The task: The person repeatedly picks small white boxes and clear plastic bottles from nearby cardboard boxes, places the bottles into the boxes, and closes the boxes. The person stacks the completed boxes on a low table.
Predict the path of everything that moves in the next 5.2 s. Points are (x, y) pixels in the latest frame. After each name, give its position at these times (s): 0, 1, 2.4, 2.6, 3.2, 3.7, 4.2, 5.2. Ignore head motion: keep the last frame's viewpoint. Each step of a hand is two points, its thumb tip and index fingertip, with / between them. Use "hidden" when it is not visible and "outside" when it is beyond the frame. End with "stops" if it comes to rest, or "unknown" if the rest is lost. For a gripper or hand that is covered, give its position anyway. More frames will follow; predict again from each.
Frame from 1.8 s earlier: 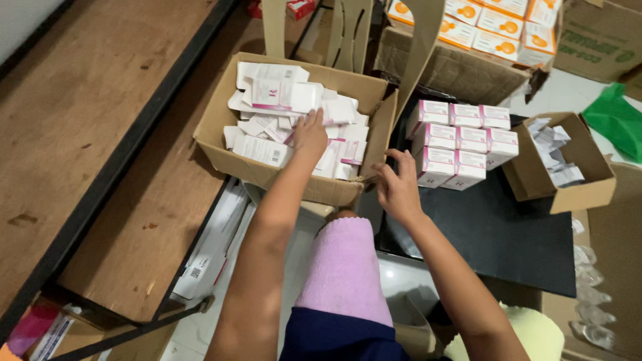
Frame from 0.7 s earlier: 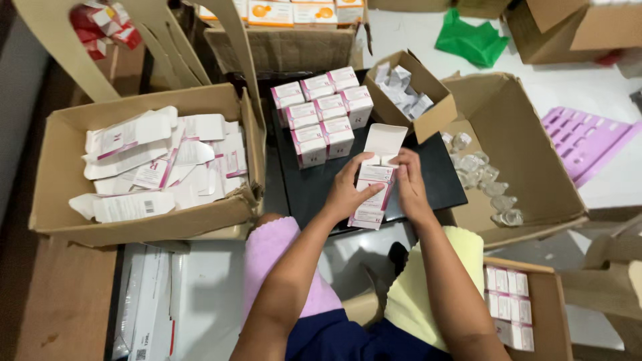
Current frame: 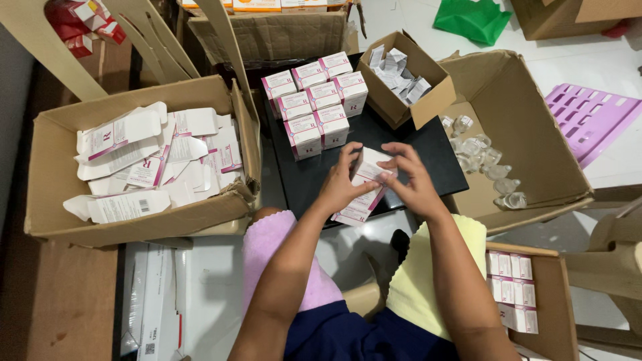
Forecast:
white and pink carton: (365, 185) (379, 150) (418, 115) (418, 115) (388, 131) (353, 160) (352, 155) (344, 158)
clear plastic bottle: hidden hidden (460, 136) (499, 133) (409, 153) (398, 162) stops
folded paper leaflet: hidden hidden hidden hidden hidden (393, 76) (438, 80) (397, 196)
left hand: (378, 185)/(358, 145) (405, 194)/(391, 170) (485, 139)/(490, 127) (494, 138)/(498, 122) (383, 167)/(381, 132) (362, 181)/(341, 166) (367, 178)/(340, 160) (383, 202)/(398, 194)
right hand: (384, 177)/(384, 171) (440, 151)/(442, 145) (465, 137)/(460, 137) (481, 151)/(491, 139) (403, 162)/(419, 135) (394, 92)/(387, 84) (432, 87)/(435, 87) (401, 166)/(408, 157)

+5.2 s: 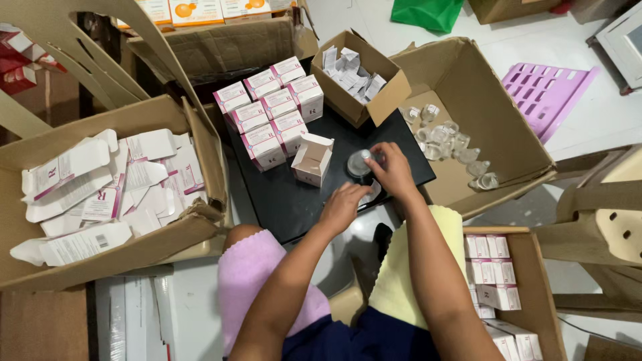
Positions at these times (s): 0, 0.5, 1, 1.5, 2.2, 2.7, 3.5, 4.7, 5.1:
white and pink carton: (312, 160) (312, 160) (312, 160) (312, 160) (312, 160) (312, 160) (323, 183) stops
clear plastic bottle: (360, 164) (360, 164) (360, 164) (363, 167) (351, 177) (352, 171) (321, 181) (309, 190) (304, 193)
folded paper leaflet: (369, 193) (363, 181) (358, 175) (361, 182) (352, 190) (353, 185) (318, 178) hidden hidden
left hand: (355, 201)/(369, 191) (353, 188)/(361, 174) (363, 193)/(342, 166) (363, 191)/(356, 178) (359, 194)/(341, 164) (355, 203)/(338, 173) (322, 195)/(321, 169) (327, 199)/(310, 175) (332, 199)/(306, 163)
right hand: (369, 162)/(375, 153) (375, 182)/(373, 175) (378, 172)/(381, 154) (362, 185)/(370, 154) (363, 192)/(355, 166) (345, 186)/(368, 156) (329, 189)/(333, 161) (331, 190)/(320, 167) (322, 188)/(314, 176)

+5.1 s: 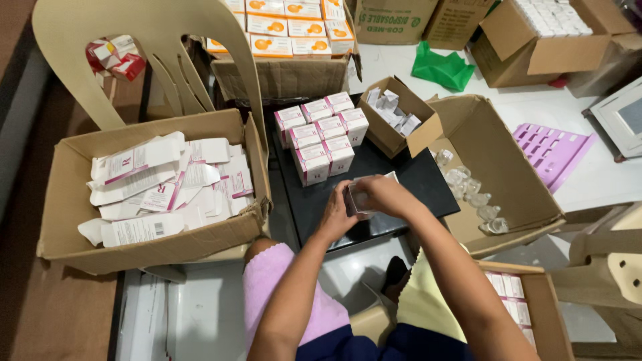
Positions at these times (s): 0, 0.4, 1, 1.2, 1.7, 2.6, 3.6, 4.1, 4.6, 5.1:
white and pink carton: (363, 199) (369, 198) (360, 199) (361, 198) (369, 187) (360, 147) stops
white and pink carton: (138, 159) (138, 159) (138, 159) (138, 159) (138, 159) (138, 159) (356, 182) (372, 196) (381, 212) (377, 222)
left hand: (366, 216)/(348, 180) (366, 211)/(356, 190) (363, 214)/(346, 186) (365, 215)/(346, 186) (364, 218)/(351, 184) (251, 162)/(245, 154) (333, 166)/(315, 149) (379, 202)/(354, 168) (383, 220)/(376, 188) (382, 225)/(376, 190)
right hand: (363, 203)/(356, 192) (379, 192)/(382, 185) (357, 215)/(359, 196) (356, 216)/(359, 199) (372, 200)/(369, 184) (331, 186)/(327, 170) (370, 190)/(379, 173) (383, 198)/(388, 176) (416, 182)/(412, 177) (395, 198)/(396, 192)

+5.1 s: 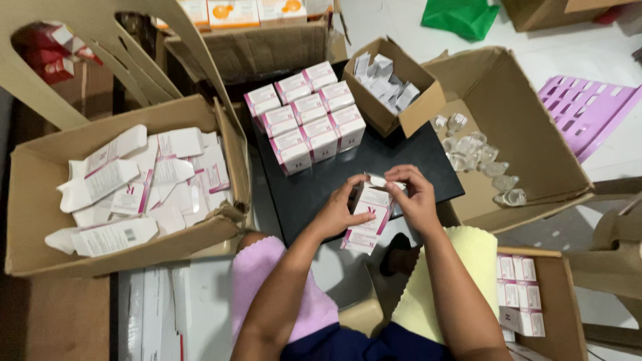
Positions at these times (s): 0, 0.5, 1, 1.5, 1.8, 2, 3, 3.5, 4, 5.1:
white and pink carton: (369, 214) (367, 208) (352, 196) (343, 195) (343, 195) (343, 195) (343, 195) (351, 200) (355, 200) (330, 207)
clear plastic bottle: hidden hidden hidden hidden hidden (469, 152) (485, 159) (422, 168) (390, 191) (377, 193)
left hand: (374, 218)/(367, 179) (372, 213)/(355, 171) (347, 182)/(330, 158) (460, 170)/(464, 155) (483, 160)/(490, 150) (484, 154)/(496, 138) (488, 153)/(493, 135) (388, 211)/(386, 175) (362, 233)/(368, 202) (325, 198)/(298, 175)
right hand: (388, 187)/(389, 181) (384, 190)/(380, 184) (377, 185)/(390, 156) (475, 165)/(480, 158) (474, 172)/(471, 172) (457, 154)/(479, 148) (495, 162)/(483, 157) (405, 176)/(424, 158) (391, 187)/(412, 167) (383, 183)/(385, 174)

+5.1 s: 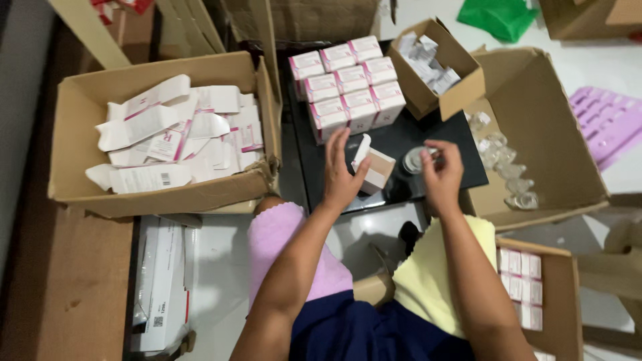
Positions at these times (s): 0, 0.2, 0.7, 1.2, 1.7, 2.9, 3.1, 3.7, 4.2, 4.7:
white and pink carton: (372, 166) (385, 167) (379, 151) stops
clear plastic bottle: (417, 160) (425, 155) (425, 155) (425, 155) (425, 155) (424, 160) (424, 157) (392, 166) (402, 144) (390, 161)
folded paper leaflet: hidden hidden (431, 64) (458, 72) (447, 134) (413, 172) (415, 168) (377, 174) (383, 136) (374, 158)
left hand: (367, 158)/(346, 130) (376, 164)/(368, 143) (396, 184)/(395, 162) (384, 178)/(395, 162) (416, 193)/(415, 170) (405, 165)/(403, 161) (407, 172)/(406, 163) (369, 173)/(363, 145) (378, 175)/(367, 154) (377, 179)/(365, 141)
right hand: (424, 153)/(427, 145) (456, 146)/(459, 142) (437, 76)/(439, 73) (468, 66)/(467, 61) (448, 147)/(457, 132) (416, 179)/(439, 142) (411, 170)/(436, 145) (390, 178)/(382, 159) (386, 158)/(408, 130) (384, 179)/(391, 146)

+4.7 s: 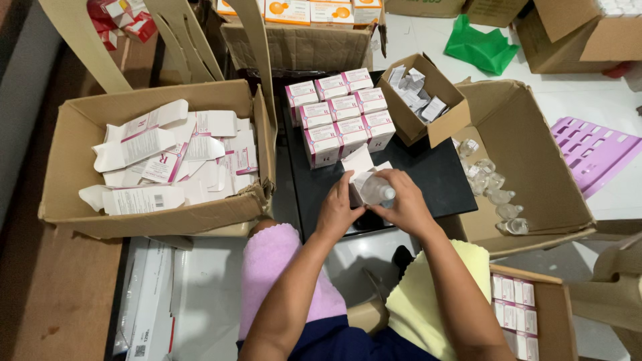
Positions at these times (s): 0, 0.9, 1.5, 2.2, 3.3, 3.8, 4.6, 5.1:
white and pink carton: (363, 178) (366, 184) (370, 186) (373, 180) (371, 178) (377, 184) (371, 182) (334, 86)
left hand: (365, 207)/(351, 171) (365, 211)/(361, 174) (375, 210)/(363, 173) (371, 204)/(356, 173) (368, 200)/(360, 175) (366, 188)/(368, 177) (366, 195)/(357, 169) (329, 163)/(314, 149)
right hand: (371, 207)/(376, 175) (375, 214)/(375, 182) (378, 199)/(376, 183) (380, 207)/(364, 199) (378, 186)/(377, 180) (385, 184)/(384, 179) (370, 197)/(380, 180) (342, 104)/(345, 79)

